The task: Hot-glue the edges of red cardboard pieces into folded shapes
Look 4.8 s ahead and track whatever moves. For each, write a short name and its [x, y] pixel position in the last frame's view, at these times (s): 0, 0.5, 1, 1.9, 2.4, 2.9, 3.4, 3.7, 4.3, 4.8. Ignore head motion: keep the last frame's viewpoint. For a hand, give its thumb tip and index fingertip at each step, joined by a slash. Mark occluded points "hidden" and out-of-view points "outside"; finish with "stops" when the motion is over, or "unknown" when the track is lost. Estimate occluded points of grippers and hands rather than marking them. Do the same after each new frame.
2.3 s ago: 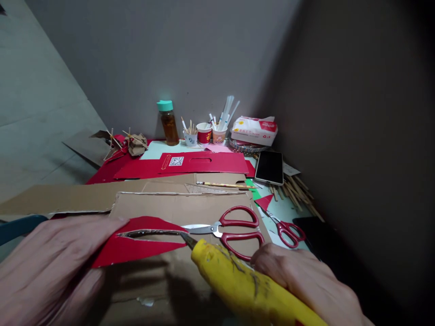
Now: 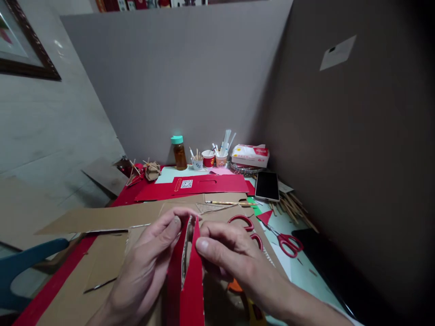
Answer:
folded red cardboard shape: [189, 273] [199, 278] [201, 288] [202, 298] [201, 299] [200, 298] [200, 294] [203, 295] [206, 304] [206, 306]
left hand: [184, 216]/[193, 214] [196, 225]/[198, 242] [198, 229]/[199, 258] [196, 234]/[202, 268] [195, 236]/[201, 268] [195, 233]/[199, 269] [190, 232]/[196, 263] [187, 232]/[200, 254] [188, 235]/[204, 259] [187, 237]/[205, 258]
right hand: [191, 243]/[204, 263] [199, 242]/[213, 271] [200, 252]/[218, 280] [201, 256]/[216, 286] [201, 256]/[217, 287] [200, 256]/[211, 287] [197, 250]/[209, 279] [198, 260]/[209, 284] [202, 271]/[214, 288] [202, 274]/[212, 292]

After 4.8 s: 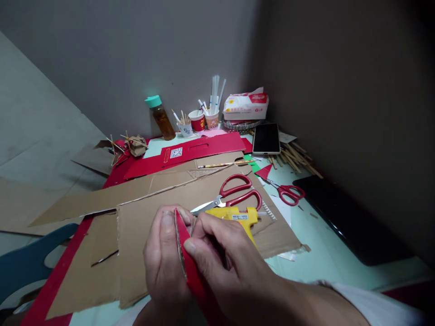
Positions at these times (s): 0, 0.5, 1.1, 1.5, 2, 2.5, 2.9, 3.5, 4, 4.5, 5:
left hand: [167, 208]/[191, 226] [170, 210]/[194, 225] [175, 210]/[195, 233] [165, 215]/[193, 238] [168, 213]/[186, 212] [176, 210]/[188, 218] [172, 210]/[185, 217] [175, 213]/[189, 219] stops
right hand: [189, 242]/[201, 258] [194, 244]/[206, 261] [198, 249]/[210, 261] [194, 253]/[207, 269] [192, 245]/[201, 266] [191, 240]/[200, 264] [191, 240]/[199, 263] [193, 246]/[204, 270] [193, 246]/[204, 265] stops

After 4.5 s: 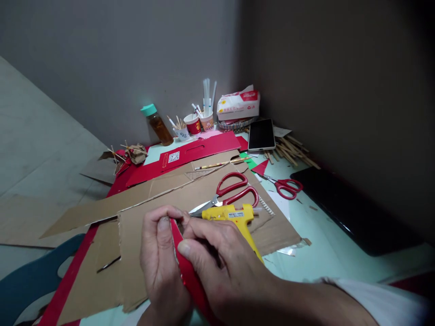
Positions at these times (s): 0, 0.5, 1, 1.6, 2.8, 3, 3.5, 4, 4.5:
folded red cardboard shape: [190, 274] [189, 275] [189, 273] [189, 273] [189, 266] [189, 266] [189, 256] [184, 212] [173, 206]
left hand: [165, 216]/[180, 220] [166, 215]/[181, 219] [166, 215]/[180, 220] [168, 214]/[181, 218] [164, 209]/[180, 211] [161, 210]/[178, 206] [153, 195]/[159, 172] [189, 214]/[183, 189] [167, 216]/[166, 194]
right hand: [184, 245]/[195, 263] [185, 243]/[195, 261] [184, 245]/[194, 261] [181, 246]/[193, 259] [183, 234]/[192, 254] [182, 230]/[194, 253] [181, 212]/[192, 234] [192, 183]/[204, 201] [190, 215]/[194, 237]

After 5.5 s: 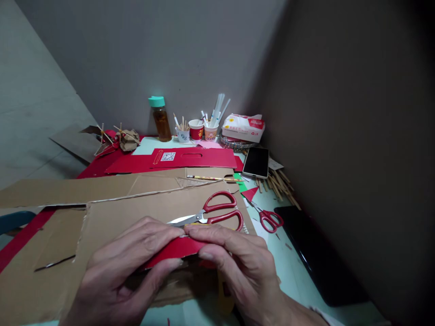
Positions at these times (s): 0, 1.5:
left hand: [176, 256]/[186, 239] [170, 243]/[184, 236]
right hand: [199, 247]/[188, 234] [200, 253]/[204, 201]

